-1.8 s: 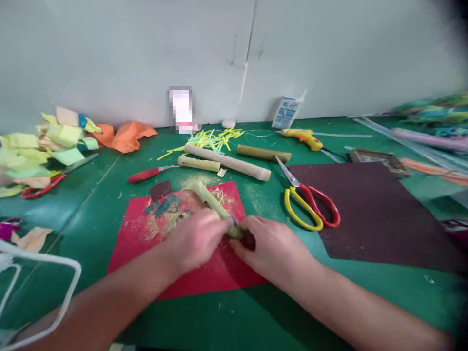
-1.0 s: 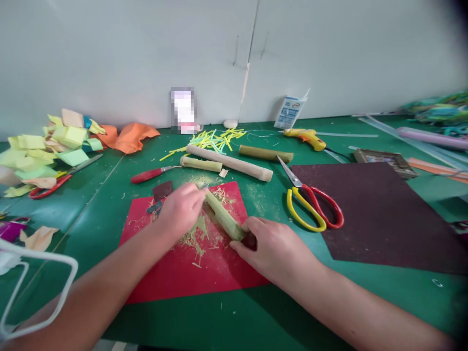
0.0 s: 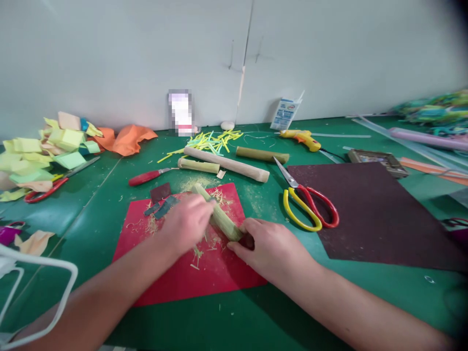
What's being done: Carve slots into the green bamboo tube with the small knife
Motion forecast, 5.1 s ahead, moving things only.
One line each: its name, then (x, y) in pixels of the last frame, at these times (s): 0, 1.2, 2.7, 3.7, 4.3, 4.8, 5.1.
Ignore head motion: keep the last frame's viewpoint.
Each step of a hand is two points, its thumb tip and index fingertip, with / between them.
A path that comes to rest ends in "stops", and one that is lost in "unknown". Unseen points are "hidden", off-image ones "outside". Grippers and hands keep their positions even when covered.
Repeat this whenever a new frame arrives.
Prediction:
small dark sandpaper piece: (214, 202) (217, 208) (225, 219) (230, 230) (218, 214) (219, 214) (218, 209)
left hand: (216, 217)/(221, 215) (219, 220)/(224, 218) (221, 229)/(229, 228) (221, 230)/(227, 230) (220, 227)/(226, 224) stops

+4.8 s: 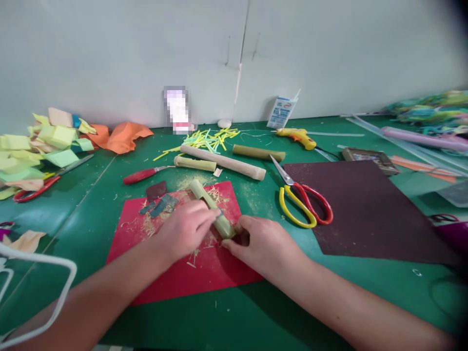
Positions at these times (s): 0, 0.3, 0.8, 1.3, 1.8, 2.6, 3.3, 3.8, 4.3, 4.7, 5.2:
small dark sandpaper piece: (217, 213) (216, 207) (215, 207) (202, 203) (204, 204) (200, 208) (203, 216) (201, 218) (224, 223) (211, 206) (225, 225)
left hand: (220, 226)/(227, 223) (219, 225)/(225, 222) (214, 218)/(221, 216) (201, 197)/(206, 202) (202, 199)/(209, 199) (199, 201)/(198, 207) (210, 219)/(207, 215) (208, 219)/(216, 211) (216, 226)/(227, 223) (209, 217)/(220, 214) (215, 221)/(225, 220)

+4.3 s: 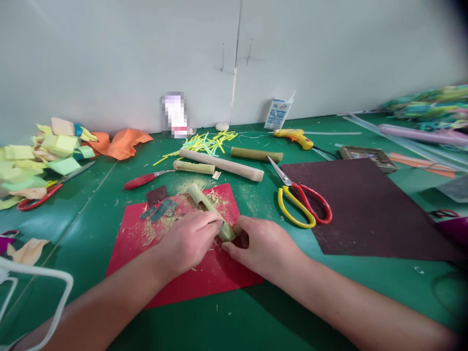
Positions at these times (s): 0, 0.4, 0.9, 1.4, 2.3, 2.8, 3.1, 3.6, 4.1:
small dark sandpaper piece: (222, 224) (209, 208) (223, 226) (227, 231) (220, 222) (229, 229) (230, 233) (228, 233) (198, 194)
left hand: (214, 228)/(225, 224) (207, 219)/(218, 216) (213, 222)/(223, 221) (219, 228)/(226, 227) (219, 229)/(226, 230) (222, 229)/(227, 232) (223, 231)/(229, 234) (223, 234)/(230, 235) (195, 195)/(201, 195)
right hand: (230, 243)/(241, 241) (230, 243)/(239, 241) (231, 243)/(240, 241) (232, 241)/(239, 239) (232, 238)/(242, 241) (232, 238)/(240, 241) (233, 239)/(239, 240) (233, 239)/(240, 240) (239, 243)/(244, 242)

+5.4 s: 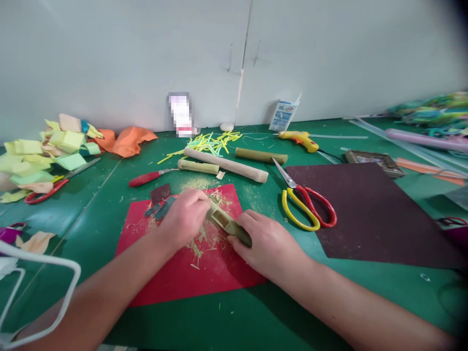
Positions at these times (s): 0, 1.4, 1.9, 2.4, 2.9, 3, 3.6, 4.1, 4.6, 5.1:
small dark sandpaper piece: (210, 204) (205, 198) (209, 204) (216, 210) (212, 207) (205, 197) (217, 212) (210, 205) (206, 201) (203, 196)

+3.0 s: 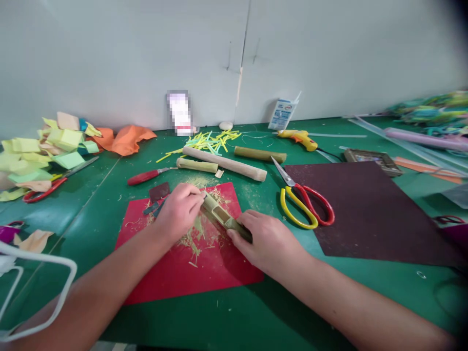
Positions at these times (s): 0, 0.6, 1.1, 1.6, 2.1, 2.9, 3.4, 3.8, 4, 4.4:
small dark sandpaper piece: (204, 196) (216, 211) (209, 204) (205, 200) (201, 196) (206, 199) (202, 196) (202, 196) (212, 209) (203, 198)

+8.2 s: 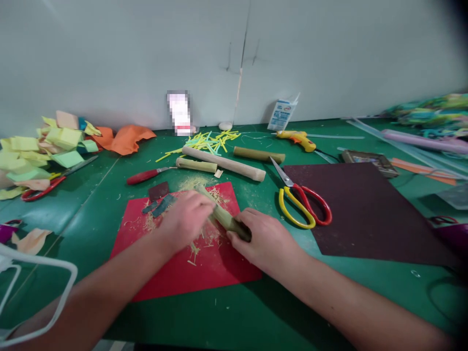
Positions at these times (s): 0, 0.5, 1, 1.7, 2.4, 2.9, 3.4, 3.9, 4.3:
small dark sandpaper piece: (214, 206) (223, 218) (226, 225) (205, 195) (204, 194) (213, 205) (222, 218) (206, 198) (220, 219)
left hand: (213, 213)/(220, 212) (215, 215)/(220, 213) (219, 218)/(222, 217) (204, 199)/(209, 195) (212, 208)/(214, 209) (214, 209)/(216, 210) (212, 208)/(214, 210) (209, 203)/(210, 207) (214, 211)/(216, 213)

